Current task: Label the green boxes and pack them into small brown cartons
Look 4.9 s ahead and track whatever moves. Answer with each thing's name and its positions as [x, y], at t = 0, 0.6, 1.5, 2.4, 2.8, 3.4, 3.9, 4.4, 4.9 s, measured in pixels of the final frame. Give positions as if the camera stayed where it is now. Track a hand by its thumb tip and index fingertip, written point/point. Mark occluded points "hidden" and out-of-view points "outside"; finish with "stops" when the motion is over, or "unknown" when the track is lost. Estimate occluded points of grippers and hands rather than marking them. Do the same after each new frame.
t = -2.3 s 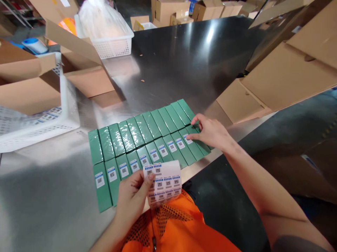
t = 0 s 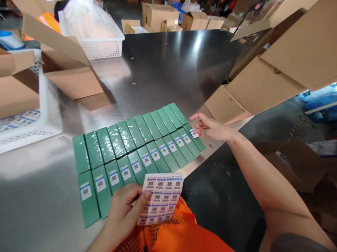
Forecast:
QR label backing sheet: [161, 199] [156, 199] [8, 227] [7, 234] [38, 219] [34, 226] [33, 238] [42, 234] [46, 234]
QR code sticker: hidden [171, 175] [69, 146] [79, 150] stops
QR code sticker: hidden hidden hidden hidden hidden [47, 183] [85, 139] [98, 141] [92, 144]
left hand: [148, 191]/[148, 203] [141, 187]/[145, 196] outside/[5, 200] outside/[15, 203] [20, 202]/[41, 213] [10, 202]/[40, 208] [14, 206]/[39, 217] [23, 203]/[49, 212] [24, 204]/[44, 220]
right hand: [194, 132]/[191, 121] [185, 131]/[190, 118] [60, 143]/[67, 140] [71, 149]/[80, 135] [33, 191]/[30, 187] [42, 185]/[39, 179] [77, 140]/[84, 130] [95, 140]/[95, 126] [32, 180]/[40, 178]

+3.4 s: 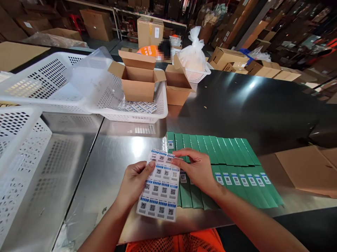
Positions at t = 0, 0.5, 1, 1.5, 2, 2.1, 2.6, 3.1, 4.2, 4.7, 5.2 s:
QR label backing sheet: [160, 185] [161, 194] [163, 194] [167, 196] [166, 196] [165, 198] [187, 195] [216, 213] [189, 192] [190, 196] [193, 201]
QR code sticker: [170, 160] [182, 139] [180, 144] stops
QR code sticker: hidden hidden hidden hidden hidden hidden [181, 170] [206, 140] [197, 146] stops
QR code sticker: hidden hidden hidden hidden hidden hidden hidden hidden [208, 177] [216, 137] [201, 146]
left hand: [156, 161]/[156, 174] [159, 165]/[155, 180] [161, 167]/[157, 180] [163, 167]/[156, 184] [165, 169]/[158, 186] [165, 169]/[158, 186] [180, 180]/[168, 198] [207, 202]/[199, 217] [183, 180]/[178, 179] [180, 173]/[174, 178] [186, 177]/[177, 184]
right hand: [171, 161]/[171, 156] [182, 138]/[183, 133] [180, 142]/[184, 131] [176, 156]/[178, 157] [187, 143]/[191, 133] [186, 143]/[190, 133] [187, 175]/[183, 168] [204, 140]/[210, 139] [207, 180]/[204, 170] [215, 137]/[218, 136] [201, 146]/[205, 135]

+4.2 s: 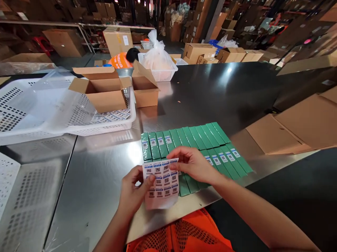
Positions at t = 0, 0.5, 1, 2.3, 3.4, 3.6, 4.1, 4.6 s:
QR label backing sheet: [161, 183] [162, 187] [164, 190] [165, 191] [167, 193] [168, 196] [167, 195] [170, 200]
QR code sticker: [173, 165] [181, 127] [176, 138] stops
QR code sticker: hidden hidden [163, 163] [184, 137] stops
QR code sticker: hidden hidden hidden [158, 165] [192, 131] [192, 135] stops
left hand: [153, 174]/[152, 174] [150, 168]/[148, 175] [154, 170]/[151, 179] [157, 171]/[154, 179] [156, 173]/[152, 183] [157, 174]/[154, 182] [158, 173]/[152, 185] [162, 176]/[154, 188]
right hand: [169, 168]/[169, 160] [178, 128]/[182, 126] [176, 139]/[178, 128] [183, 137]/[186, 125] [190, 132]/[195, 124] [192, 134]/[197, 125] [190, 138]/[196, 128] [156, 167]/[159, 166]

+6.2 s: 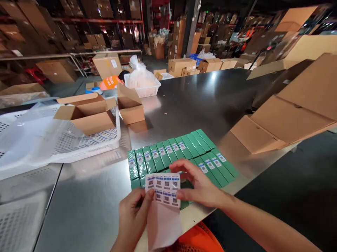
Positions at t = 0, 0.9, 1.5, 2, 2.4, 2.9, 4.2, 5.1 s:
QR label backing sheet: [164, 206] [179, 209] [180, 207] [179, 207] [179, 207] [180, 204] [180, 209] [179, 209]
QR code sticker: [175, 183] [191, 137] [188, 143] stops
QR code sticker: hidden [177, 175] [182, 177] [186, 161] [189, 147] [194, 140] stops
QR code sticker: hidden [169, 176] [175, 178] [174, 178] [173, 177] [174, 178] [200, 138] [200, 139]
QR code sticker: hidden [162, 176] [168, 179] [167, 178] [166, 178] [167, 178] [168, 178] [170, 176]
left hand: [152, 190]/[150, 206] [165, 182]/[161, 195] [170, 183]/[166, 197] unknown
right hand: [174, 190]/[171, 170] [188, 137]/[190, 135] [186, 144]/[187, 134] [183, 153]/[184, 146] [192, 146]/[193, 147] [192, 141]/[193, 134] [198, 138]/[199, 130] [174, 175]/[173, 170]

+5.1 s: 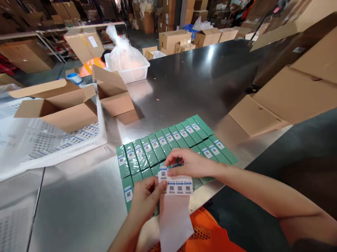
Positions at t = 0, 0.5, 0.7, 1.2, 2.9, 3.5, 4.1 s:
QR label backing sheet: [175, 206] [178, 209] [176, 209] [174, 211] outside [135, 163] [100, 196]
QR code sticker: [163, 173] [204, 110] [207, 117] [203, 122] stops
left hand: [165, 179]/[159, 194] [167, 184]/[158, 198] [166, 184]/[158, 197] [163, 185]/[157, 196] outside [155, 172]/[163, 166] [103, 190]/[90, 165]
right hand: [167, 172]/[167, 166] [199, 112]/[206, 111] [203, 119]/[207, 112] [201, 124]/[201, 114] [216, 116]/[215, 119] [158, 141]/[153, 133] [106, 183]/[79, 152]

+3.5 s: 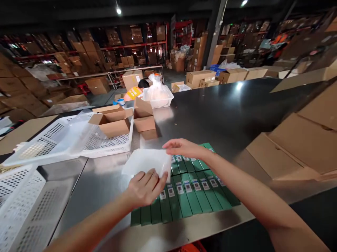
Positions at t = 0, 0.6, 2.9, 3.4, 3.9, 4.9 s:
QR label backing sheet: [147, 165] [124, 177] hidden hidden hidden hidden
batch of green boxes: [184, 176] [184, 176] [184, 176] [178, 176] [177, 176] [180, 178]
QR code sticker: [204, 183] [204, 183] [204, 183] [204, 183] [197, 187] hidden
QR code sticker: [212, 181] [212, 181] [212, 181] [212, 181] [206, 185] hidden
QR code sticker: [220, 179] [220, 179] [220, 179] [220, 179] [214, 184] hidden
QR code sticker: [226, 175] [226, 175] [226, 175] [226, 175] [222, 179] [222, 182]
QR code sticker: [211, 151] [211, 151] [211, 151] [211, 151] [207, 154] [204, 155]
left hand: [159, 177]/[166, 173] [127, 172]/[125, 155] unknown
right hand: [165, 154]/[164, 148] [128, 171]/[119, 148] [176, 133]/[180, 126] [223, 158]/[218, 154] [215, 163]/[211, 159] [222, 164]/[212, 158]

